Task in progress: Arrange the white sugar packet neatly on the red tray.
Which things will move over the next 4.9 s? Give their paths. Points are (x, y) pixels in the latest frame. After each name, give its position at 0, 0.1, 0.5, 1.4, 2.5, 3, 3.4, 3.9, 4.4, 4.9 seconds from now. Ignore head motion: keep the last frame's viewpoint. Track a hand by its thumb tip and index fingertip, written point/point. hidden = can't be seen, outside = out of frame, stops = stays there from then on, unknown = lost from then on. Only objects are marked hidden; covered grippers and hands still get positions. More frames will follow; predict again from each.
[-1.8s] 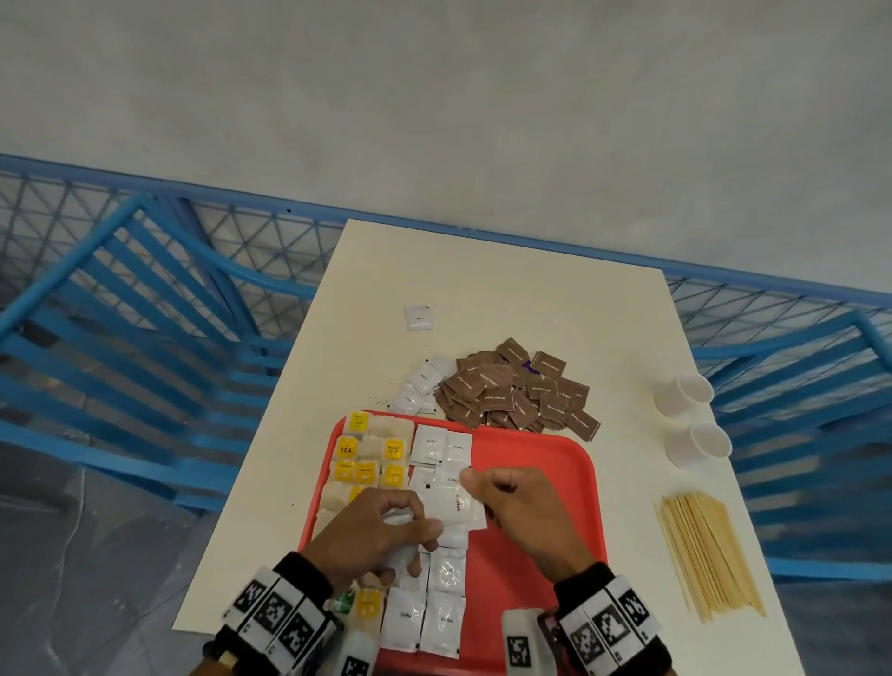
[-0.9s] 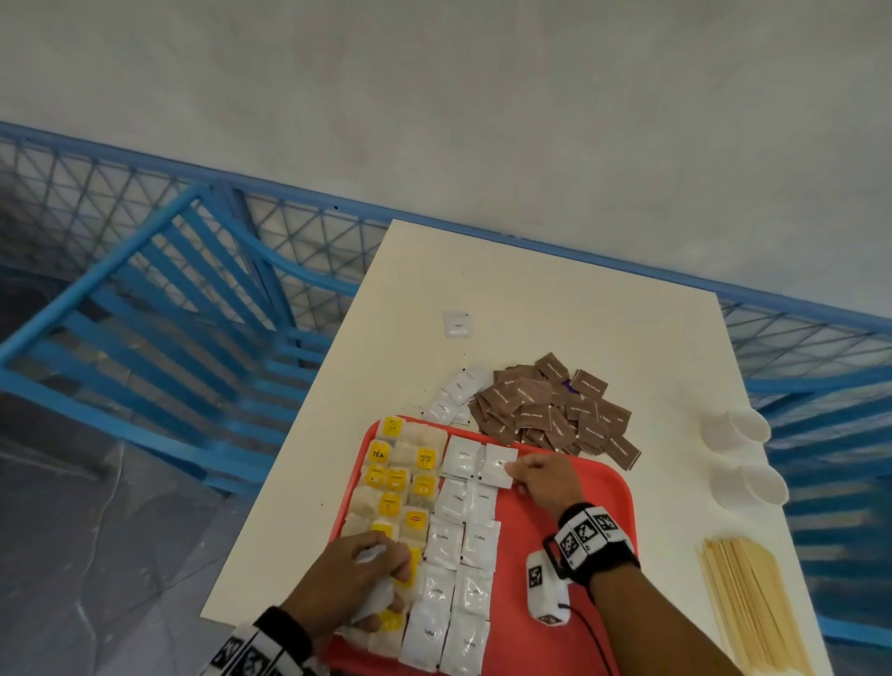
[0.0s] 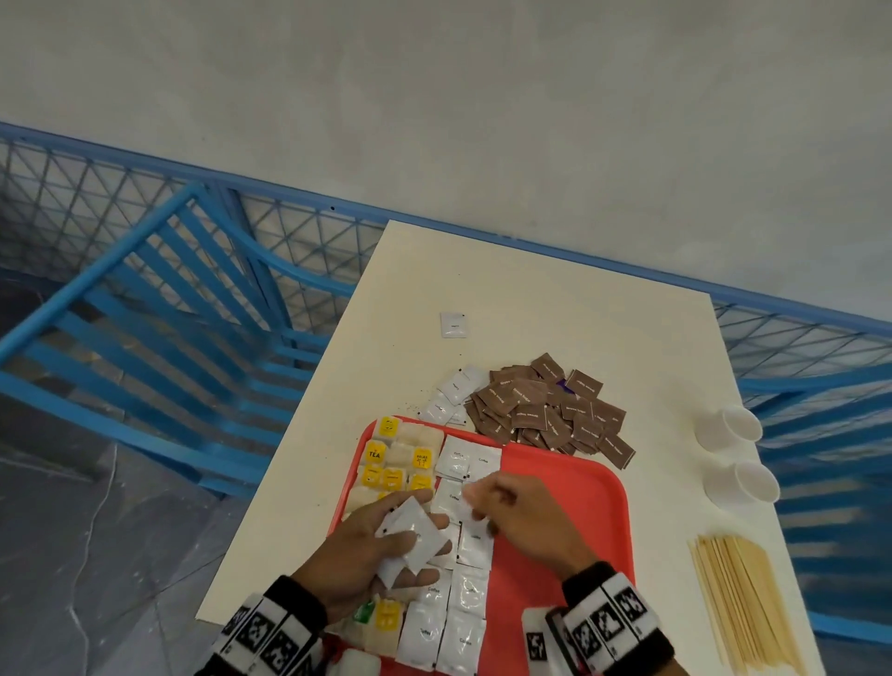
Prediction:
small stack of white sugar packets: (408, 537) (426, 532) (432, 525) (420, 554) (388, 524) hidden hidden hidden hidden hidden
white sugar packet: hidden hidden hidden hidden hidden (488, 532) (491, 606) (471, 526) (474, 505) (481, 504)
left hand: (426, 546)/(434, 504) (442, 533)/(446, 508) (469, 520)/(446, 543) (457, 560)/(446, 573) (384, 492)/(411, 504) (475, 548)/(470, 573) (489, 590)/(461, 590) (463, 515)/(449, 526) (459, 532)/(453, 546) (410, 546)/(409, 563)
right hand: (463, 490)/(466, 505) (451, 519)/(453, 522) (500, 519)/(512, 547) (469, 535)/(474, 535) (453, 481)/(456, 500) (493, 518)/(499, 536) (477, 570)/(485, 576) (472, 526)/(477, 531) (491, 496)/(488, 504) (490, 499)/(494, 505)

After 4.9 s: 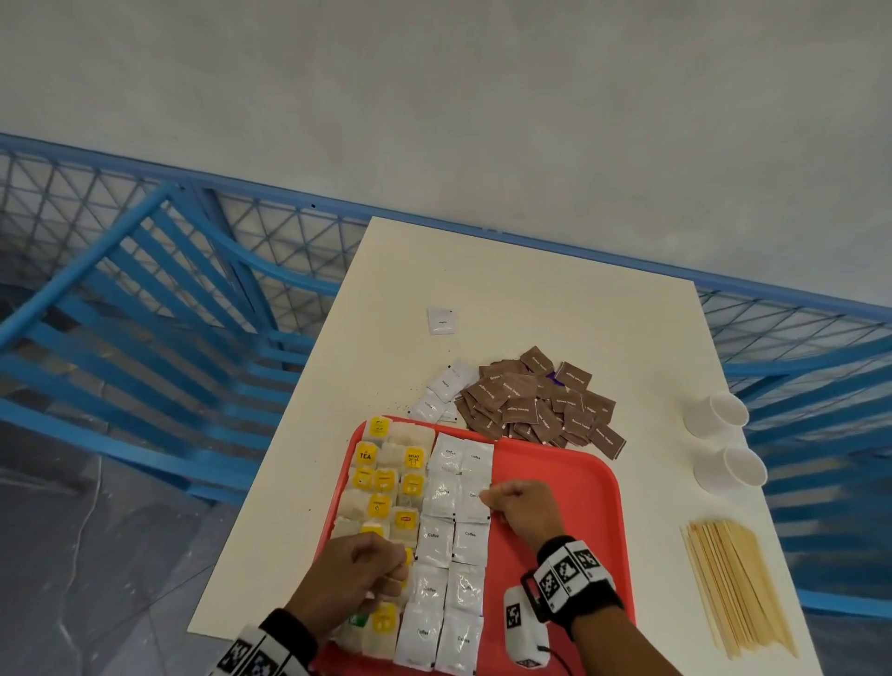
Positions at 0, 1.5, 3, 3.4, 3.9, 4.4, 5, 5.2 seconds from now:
bunch of white sugar packets: (443, 392) (448, 375) (451, 354) (457, 559) (445, 554) (439, 553) (432, 522) (430, 509)
single white sugar packet: (442, 321) (442, 321) (385, 394) hidden hidden hidden hidden hidden
white sugar packet: hidden hidden hidden hidden hidden hidden (470, 480) (465, 461)
left hand: (402, 547)/(402, 565) (455, 392)/(426, 372) (385, 393)/(395, 376) (456, 518)/(458, 531) (469, 541)/(474, 535) (443, 521)/(458, 529) (452, 488)/(440, 505) (450, 484)/(442, 507)
right hand: (482, 496)/(487, 501) (445, 371)/(462, 375) (449, 346)/(471, 349) (461, 574)/(489, 568) (462, 556)/(449, 537) (478, 560)/(479, 514) (477, 450)/(478, 457) (471, 467)/(477, 480)

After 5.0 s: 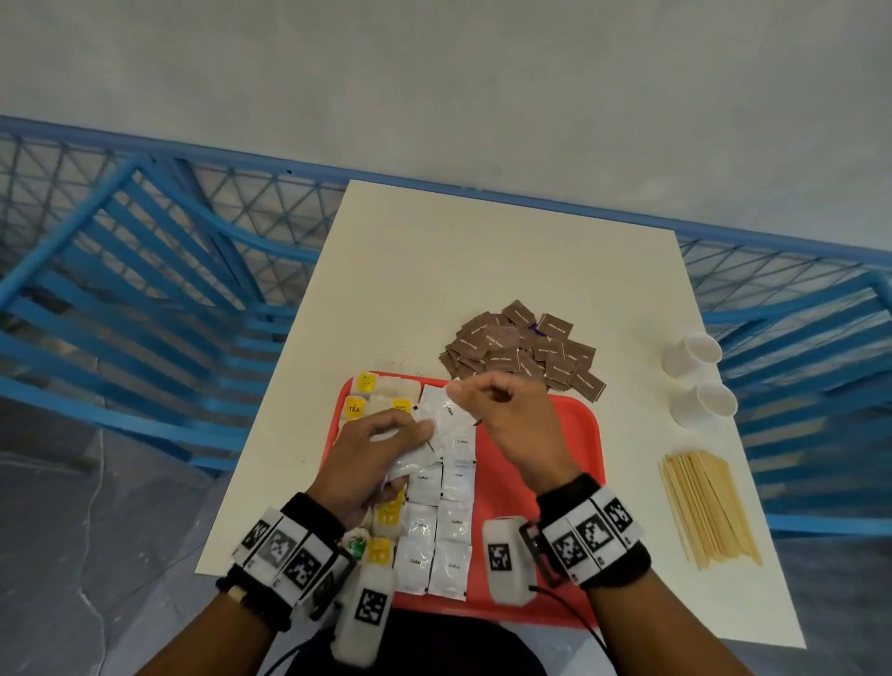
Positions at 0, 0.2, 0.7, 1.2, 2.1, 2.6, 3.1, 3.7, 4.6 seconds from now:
bunch of white sugar packets: (414, 453) (411, 441) (326, 515) (371, 493) (420, 499) (409, 457) (377, 503) (396, 495) (391, 467)
white sugar packet: (447, 413) (442, 396) (429, 478) hidden hidden (425, 477) stops
white sugar packet: hidden hidden hidden hidden (469, 465) (455, 422) (461, 480) stops
left hand: (431, 421)/(421, 438) (429, 417)/(422, 438) (337, 485)/(349, 487) (381, 486)/(394, 454) (437, 472)/(446, 486) (429, 426)/(430, 445) (393, 474)/(399, 488) (405, 487)/(409, 444) (405, 447)/(407, 451)
right hand: (452, 384)/(455, 392) (448, 401)/(455, 415) (458, 478)/(452, 481) (417, 469)/(423, 486) (486, 451)/(484, 462) (481, 400)/(484, 416) (473, 481)/(480, 495) (459, 459)/(466, 473) (475, 435)/(471, 444)

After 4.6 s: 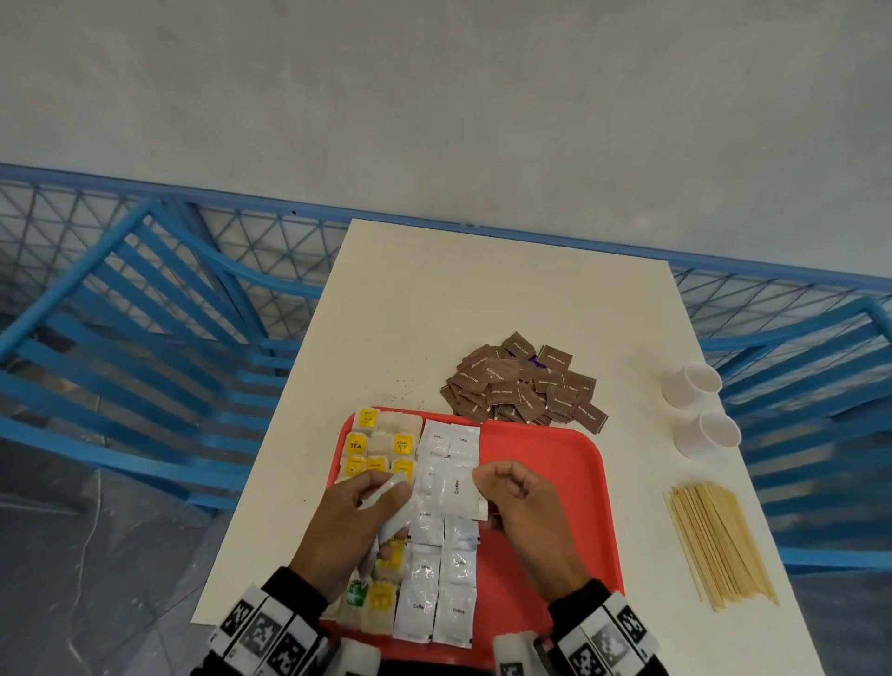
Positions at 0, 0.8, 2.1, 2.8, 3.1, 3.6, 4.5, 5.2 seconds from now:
bunch of white sugar packets: (393, 507) (404, 521) (411, 513) (418, 541) (382, 574) (363, 557) hidden hidden
white sugar packet: (463, 493) (434, 516) (433, 506) (471, 491) (477, 531) (459, 559) hidden hidden
left hand: (407, 487)/(409, 491) (432, 523)/(431, 507) (420, 498)/(426, 493) (448, 494)/(444, 508) (418, 508)/(412, 538) (364, 493)/(387, 538) (427, 477)/(430, 498) (434, 501)/(426, 510)
right hand: (477, 473)/(474, 482) (439, 510)/(442, 516) (434, 501)/(438, 521) (470, 492)/(475, 506) (483, 524)/(493, 539) (472, 565)/(495, 551) (439, 510)/(437, 523) (445, 503)/(450, 515)

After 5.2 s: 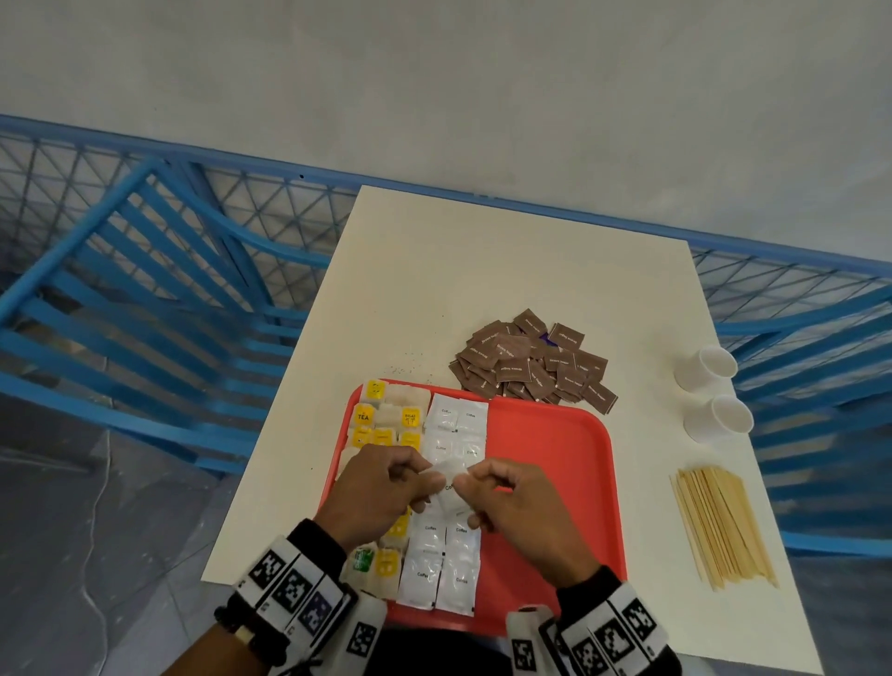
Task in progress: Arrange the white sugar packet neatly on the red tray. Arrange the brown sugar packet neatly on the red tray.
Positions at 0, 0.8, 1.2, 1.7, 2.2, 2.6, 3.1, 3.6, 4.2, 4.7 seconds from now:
white sugar packet: (447, 486) (454, 586) stops
stack of brown sugar packets: hidden hidden hidden hidden hidden hidden (491, 347) (493, 332) (459, 450) (451, 480)
left hand: (445, 476)/(436, 485) (428, 584)/(429, 585) (434, 585)/(435, 577) (440, 515)/(423, 535) (447, 397)/(430, 413) (477, 346)/(470, 337) (475, 357)/(480, 328) (481, 328)/(463, 327) (442, 445)/(467, 421) (462, 424)/(493, 449)
right hand: (455, 478)/(460, 490) (470, 589)/(490, 600) (467, 571)/(483, 566) (538, 451)/(535, 464) (500, 353)/(512, 341) (538, 338)/(551, 343) (510, 377)/(508, 372) (531, 334)/(532, 326) (483, 458)/(477, 420) (450, 460)/(443, 436)

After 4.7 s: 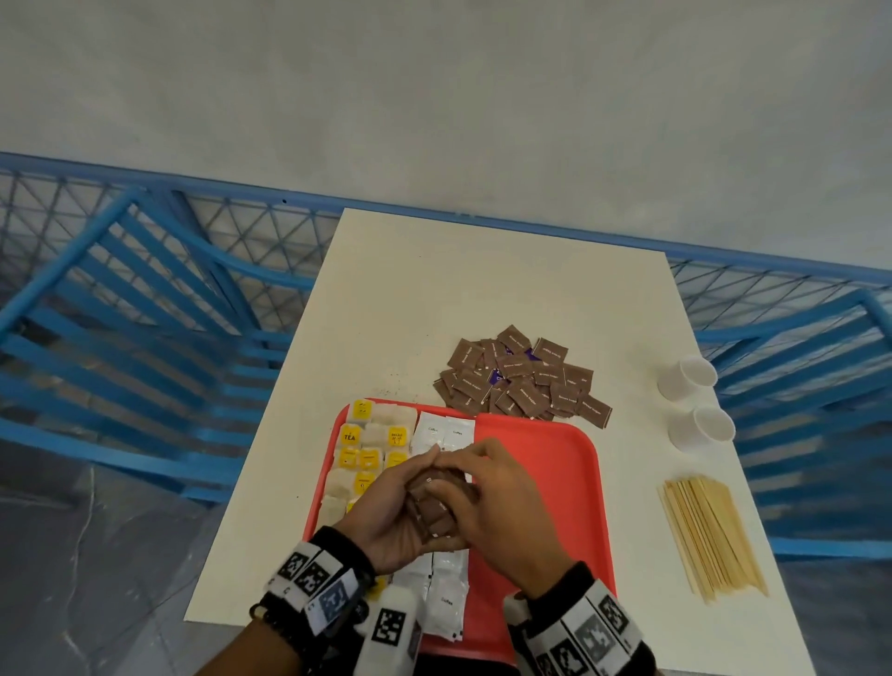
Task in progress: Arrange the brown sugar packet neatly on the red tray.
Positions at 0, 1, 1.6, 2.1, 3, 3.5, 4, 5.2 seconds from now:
stack of brown sugar packets: (433, 505) (426, 508) (429, 489) (432, 496) (377, 509) (393, 506) (455, 523) (431, 481)
brown sugar packet: hidden (496, 496) (495, 488) (495, 493) (492, 439) (487, 436) (505, 435) (505, 435)
brown sugar packet: hidden hidden hidden hidden hidden hidden (465, 492) (499, 477)
left hand: (443, 447)/(475, 470) (468, 492)/(459, 506) (466, 487)/(445, 513) (475, 494)/(457, 520) (411, 504)/(397, 532) (417, 509)/(431, 491) (494, 514)/(480, 526) (474, 480)/(463, 504)
right hand: (432, 484)/(424, 460) (500, 458)/(495, 475) (484, 511)/(502, 535) (508, 482)/(508, 506) (498, 438)/(513, 457) (494, 424)/(510, 437) (483, 476)/(487, 481) (513, 466)/(525, 507)

